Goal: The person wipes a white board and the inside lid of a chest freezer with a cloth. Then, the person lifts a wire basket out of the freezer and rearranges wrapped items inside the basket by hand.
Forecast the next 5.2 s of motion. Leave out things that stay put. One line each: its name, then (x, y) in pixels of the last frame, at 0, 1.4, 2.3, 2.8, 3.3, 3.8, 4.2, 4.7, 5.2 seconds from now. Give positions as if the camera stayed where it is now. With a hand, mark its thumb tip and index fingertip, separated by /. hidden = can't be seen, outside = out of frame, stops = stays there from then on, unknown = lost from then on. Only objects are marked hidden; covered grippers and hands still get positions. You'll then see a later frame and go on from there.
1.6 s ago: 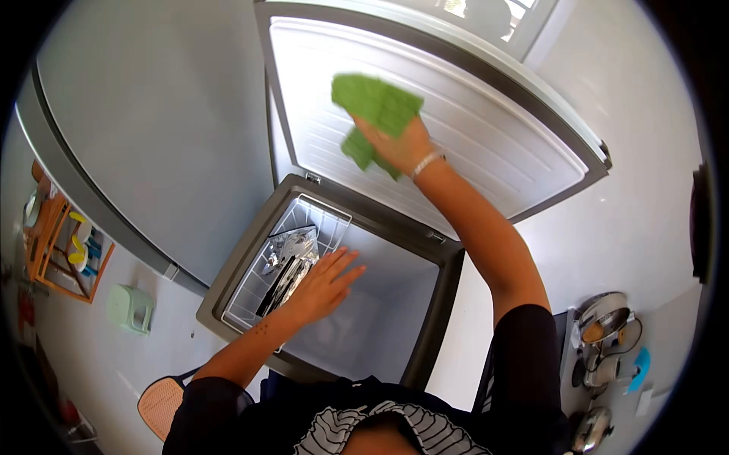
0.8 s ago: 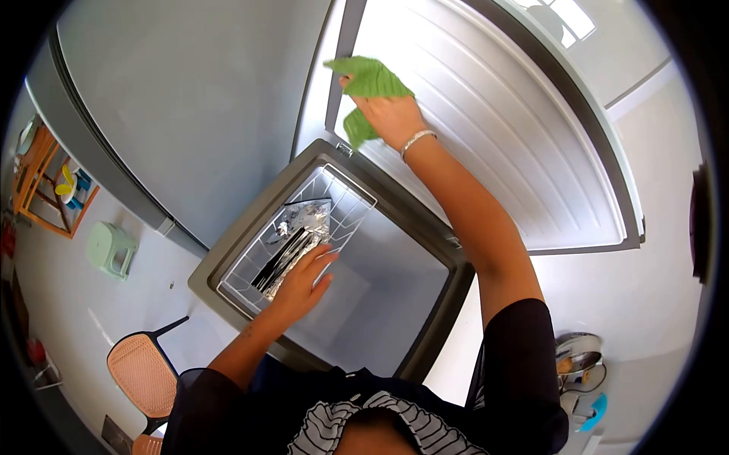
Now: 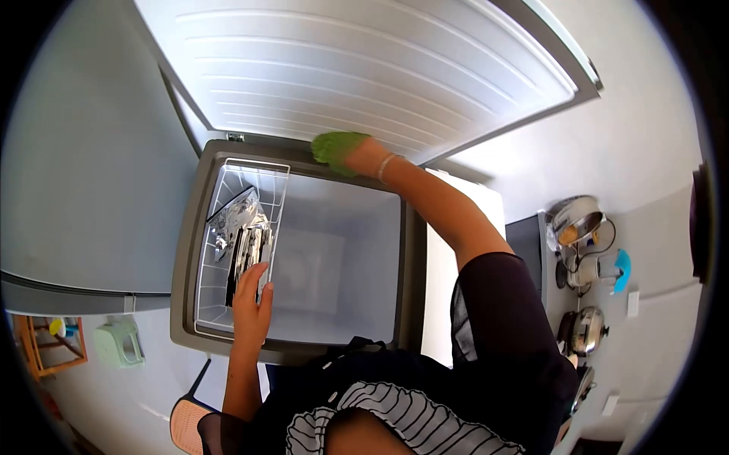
green cloth: (336, 149) (473, 187) (443, 326) (452, 398) (467, 279) (538, 99) (317, 15) (193, 43) (469, 99)
left hand: (268, 283)/(264, 264) (330, 282)/(332, 266) (355, 304)/(362, 291) (382, 323)/(392, 313) (322, 310)/(328, 296) (294, 302)/(298, 286) (276, 296)/(277, 279) (253, 297)/(253, 281) (284, 289)/(286, 273)
right hand: (329, 154)/(318, 145) (499, 170)/(498, 165) (432, 348)/(426, 338) (463, 378)/(459, 376) (519, 263)/(505, 249) (574, 94)/(569, 77) outside (192, 67)/(176, 34) (456, 114)/(452, 83)

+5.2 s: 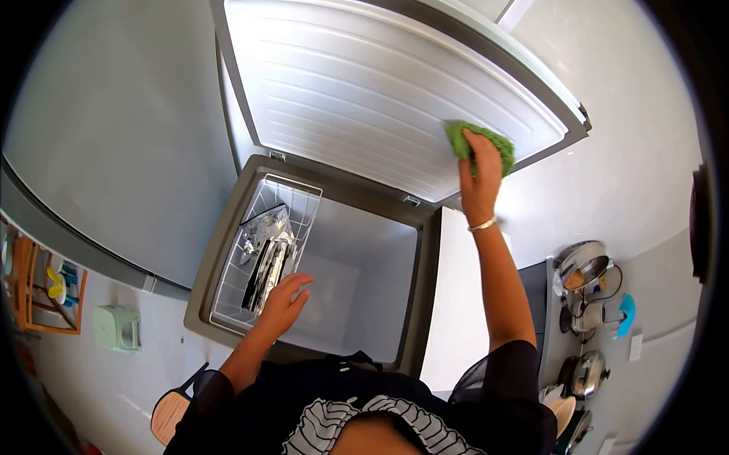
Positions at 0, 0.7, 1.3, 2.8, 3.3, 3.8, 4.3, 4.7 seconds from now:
green cloth: (478, 142) (304, 100) (437, 191) (390, 195) (406, 209) (410, 253) (389, 361) (338, 364)
left hand: (307, 291)/(311, 277) (280, 289)/(283, 276) (302, 289)/(304, 277) (306, 287)/(308, 276) (303, 294)/(307, 283) (296, 313)/(299, 301) (286, 320)/(289, 308) (248, 316)/(251, 306)
right hand: (468, 154)/(466, 129) (293, 119)/(273, 109) (425, 204)/(417, 196) (395, 202)/(388, 192) (421, 224)/(421, 215) (415, 268)/(417, 261) (409, 359)/(403, 352) (351, 376)/(344, 371)

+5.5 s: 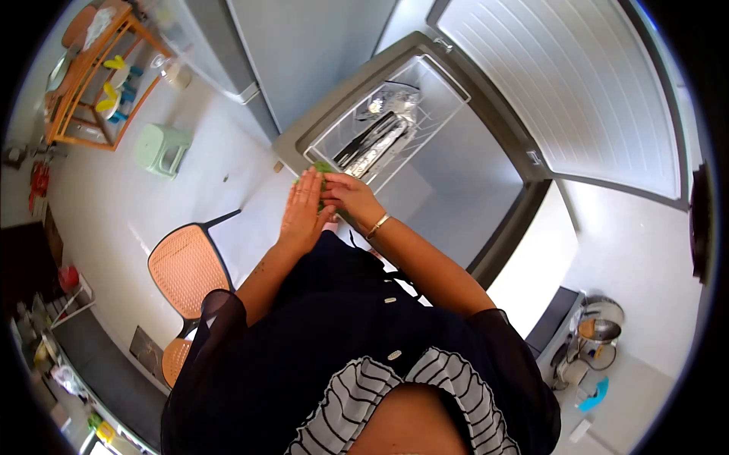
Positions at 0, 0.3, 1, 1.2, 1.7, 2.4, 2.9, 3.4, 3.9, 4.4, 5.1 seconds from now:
green cloth: (322, 177) (322, 161) (298, 132) (296, 132) (298, 132) (276, 124) (365, 127) (505, 279) (537, 308) (574, 355) (571, 284)
white wire basket: (385, 127) (385, 127) (389, 128) (390, 128) (388, 131) (414, 145) (514, 231) (547, 302) (549, 307) (549, 307) (537, 290)
left hand: (334, 206)/(321, 172) (320, 163)/(303, 133) (281, 124)/(282, 119) (280, 125)/(281, 120) (281, 124)/(279, 118) (259, 118)/(270, 113) (351, 108)/(362, 98) (522, 252)/(518, 259) (569, 283)/(561, 288) (580, 311)/(589, 296) (549, 264)/(562, 248)
right hand: (331, 184)/(323, 174) (392, 174)/(410, 167) (397, 149)/(405, 143) (408, 144)/(405, 143) (390, 157)/(406, 148) (443, 170)/(443, 160) (531, 272)/(523, 253) (550, 329)/(547, 315) (566, 344)/(577, 335) (575, 361)/(588, 354) (580, 289)/(583, 279)

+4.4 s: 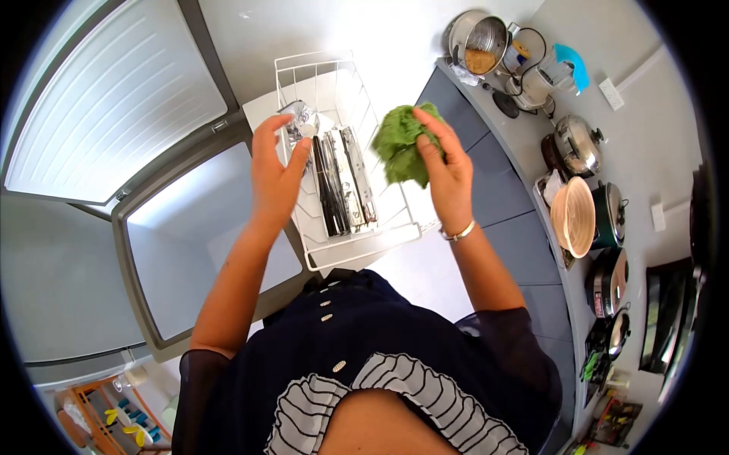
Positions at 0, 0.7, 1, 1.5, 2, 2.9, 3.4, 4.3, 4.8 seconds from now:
green cloth: (404, 142) (358, 101) (360, 143) (383, 131) (387, 156) (452, 233) (342, 261) (281, 211) (331, 226)
white wire basket: (342, 163) (339, 161) (342, 162) (341, 164) (343, 165) (349, 165) (347, 170) (304, 189) (339, 163)
left hand: (308, 138)/(296, 116) (295, 148)/(284, 125) (292, 156)/(283, 126) (293, 156)/(285, 126) (296, 147)/(285, 126) (307, 147)/(294, 123) (308, 143)/(300, 116) (270, 189)/(294, 173) (317, 234)/(326, 211)
right hand: (421, 139)/(414, 111) (366, 89)/(361, 80) (370, 151)/(367, 139) (397, 144)/(389, 127) (401, 165)/(391, 150) (459, 234)/(466, 215) (338, 260)/(334, 242) (284, 201)/(298, 147) (336, 240)/(337, 222)

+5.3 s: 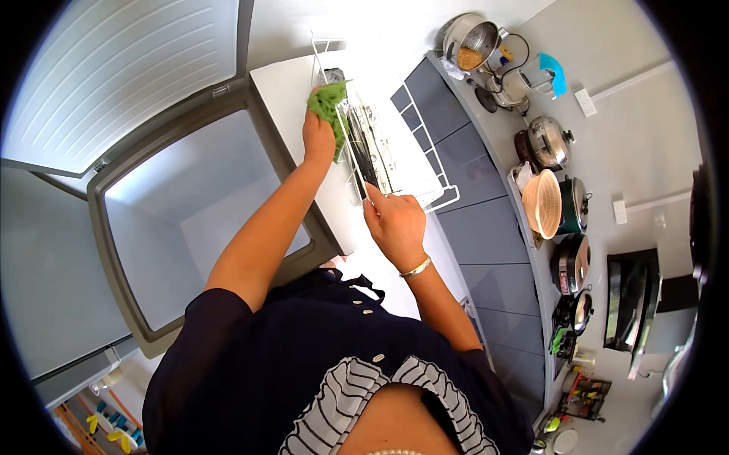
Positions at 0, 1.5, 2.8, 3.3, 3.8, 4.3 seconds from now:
green cloth: (328, 108) (337, 160) (354, 205) (297, 107) (320, 130) (321, 130)
silver foil pouch: (335, 80) (335, 80) (335, 80) (335, 80) (335, 80) (332, 98)
left hand: (324, 106)/(320, 87) (326, 164)/(331, 151) (349, 207)/(357, 190) (303, 117)/(291, 94) (312, 135)/(315, 123) (313, 136)/(312, 121)
right hand: (368, 201)/(368, 182) (371, 196)/(370, 181) (376, 195)/(373, 182) (389, 204)/(386, 189) (382, 203)/(384, 192) (342, 103)/(343, 99)

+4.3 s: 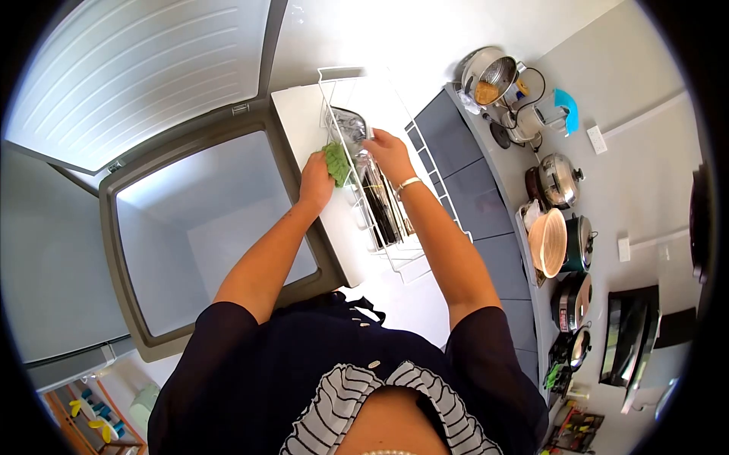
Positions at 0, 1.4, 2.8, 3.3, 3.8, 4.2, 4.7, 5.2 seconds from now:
green cloth: (337, 162) (336, 165) (314, 144) (323, 85) (356, 78) (349, 46) (339, 141) (268, 139)
white wire basket: (387, 173) (391, 174) (385, 161) (401, 158) (414, 149) (412, 161) (401, 163) (379, 196)
silver foil pouch: (351, 132) (385, 183) stops
left hand: (329, 167)/(329, 151) (332, 167)/(334, 156) (307, 137)/(309, 131) (315, 78)/(315, 77) (349, 69)/(348, 71) (353, 47)/(364, 37) (335, 134)/(334, 135) (268, 83)/(276, 90)
right hand: (361, 139)/(362, 133) (361, 207)/(365, 185) (373, 210)/(369, 195) (374, 215)/(368, 199) (378, 209)/(372, 195) (376, 212)/(370, 199) (373, 216)/(368, 202) (379, 209)/(374, 200)

